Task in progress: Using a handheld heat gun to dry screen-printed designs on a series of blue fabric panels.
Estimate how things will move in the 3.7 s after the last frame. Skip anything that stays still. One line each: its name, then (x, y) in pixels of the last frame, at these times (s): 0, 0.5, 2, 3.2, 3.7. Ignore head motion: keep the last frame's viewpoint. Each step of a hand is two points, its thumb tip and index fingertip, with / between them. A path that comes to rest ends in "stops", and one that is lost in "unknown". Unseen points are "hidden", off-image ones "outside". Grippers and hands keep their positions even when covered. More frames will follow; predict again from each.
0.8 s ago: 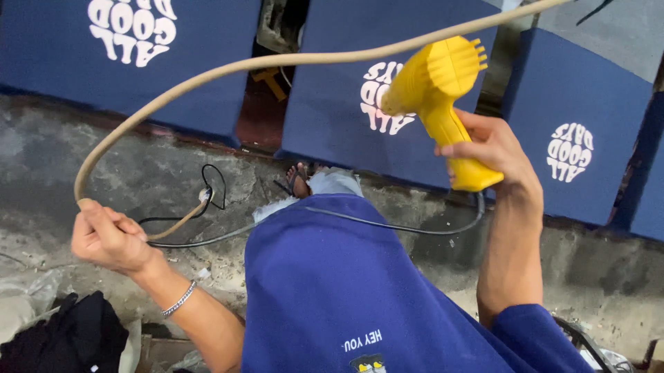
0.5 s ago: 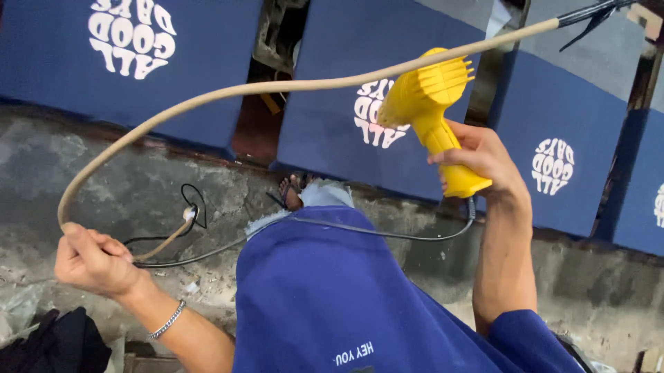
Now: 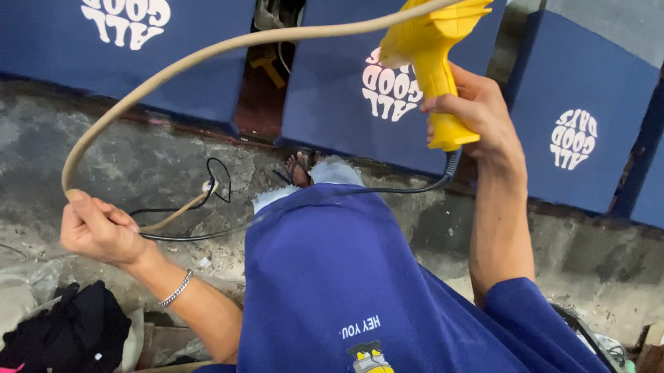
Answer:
yellow heat gun: (432, 54) (425, 64) (475, 63) (430, 23) (229, 19)
beige power cable: (182, 65) (177, 71) (201, 60) (195, 8) (60, 35)
left hand: (71, 197)/(113, 215) (64, 201)/(108, 217) (72, 182)/(111, 201) (74, 131)/(106, 153) outside
right hand: (426, 115)/(422, 102) (429, 123)/(418, 105) (468, 110)/(466, 104) (438, 81)/(423, 41) (244, 80)/(244, 61)

